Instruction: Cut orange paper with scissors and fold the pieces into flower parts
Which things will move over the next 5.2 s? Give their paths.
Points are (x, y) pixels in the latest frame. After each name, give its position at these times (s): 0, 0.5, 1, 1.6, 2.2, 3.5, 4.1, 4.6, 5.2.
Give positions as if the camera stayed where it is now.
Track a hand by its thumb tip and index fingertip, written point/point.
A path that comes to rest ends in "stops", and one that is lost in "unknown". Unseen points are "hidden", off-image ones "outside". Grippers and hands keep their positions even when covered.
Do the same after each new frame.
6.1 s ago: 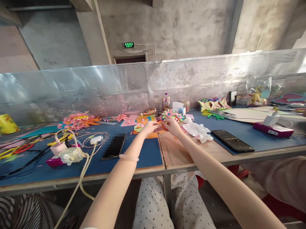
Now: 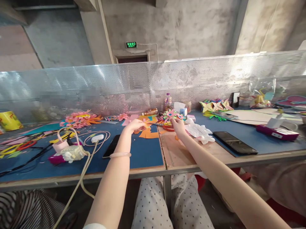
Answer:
small folded orange paper piece: (146, 127) (135, 136) stops
orange paper sheet: (149, 134) (149, 134) (149, 134) (149, 134) (152, 134) (156, 127) (157, 127) (160, 126) (163, 125)
left hand: (148, 125)/(148, 127) (138, 137)/(133, 137) (134, 134)/(131, 132) (138, 124)/(139, 123) (149, 136)/(149, 131) (157, 125)/(156, 123) (161, 125)/(161, 123) (161, 124)/(163, 125) (163, 129)/(166, 126)
right hand: (172, 118)/(170, 123) (174, 119)/(172, 122) (174, 119)/(171, 121) (171, 120)/(169, 123) (158, 136)/(156, 127) (165, 122)/(163, 123) (163, 123)/(160, 125) (162, 125)/(160, 125) (162, 125)/(160, 124)

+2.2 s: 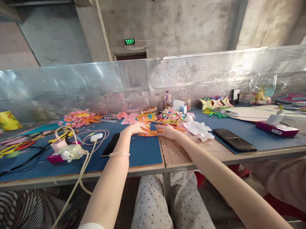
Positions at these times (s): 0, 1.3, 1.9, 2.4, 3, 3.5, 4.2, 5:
orange paper sheet: (149, 132) (153, 125) (154, 125) (157, 125) (159, 123) (159, 123) (157, 122) (157, 121)
left hand: (147, 134)/(148, 130) (156, 123)/(155, 121) (160, 123)/(160, 121) (160, 122)/(162, 123) (162, 127)/(165, 124) (161, 127)/(164, 124) (159, 125)/(161, 123) (159, 123)/(156, 122)
right hand: (157, 134)/(155, 125) (164, 119)/(162, 121) (162, 121)/(159, 123) (161, 123)/(159, 123) (161, 123)/(158, 122) (160, 123)/(158, 122) (159, 125)/(159, 123) (159, 124)/(160, 124)

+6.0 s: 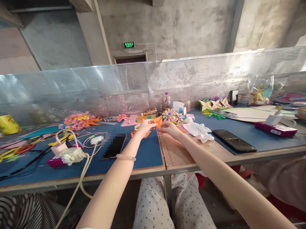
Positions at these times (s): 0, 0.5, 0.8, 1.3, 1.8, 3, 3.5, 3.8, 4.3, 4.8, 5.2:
right hand: (158, 129)/(158, 127) (158, 129)/(159, 127) (158, 129)/(159, 127) (159, 129)/(159, 127) (158, 128)/(159, 129) (159, 129)/(159, 131) (160, 127)/(156, 126) (158, 126)/(157, 126) (161, 122)/(160, 123) (162, 120)/(161, 121) (162, 120)/(162, 121)

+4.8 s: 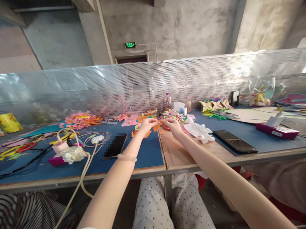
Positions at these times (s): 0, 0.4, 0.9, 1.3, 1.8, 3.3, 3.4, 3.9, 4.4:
orange paper sheet: (156, 127) (156, 126) (157, 128) (156, 127) (157, 126) (158, 122) stops
right hand: (163, 120)/(162, 121) (163, 121)/(163, 121) (165, 120)/(164, 121) (162, 120)/(162, 124) (163, 125)/(164, 126) (160, 124)/(161, 128) (161, 124)/(161, 127) (161, 123)/(162, 128) (162, 123)/(162, 125)

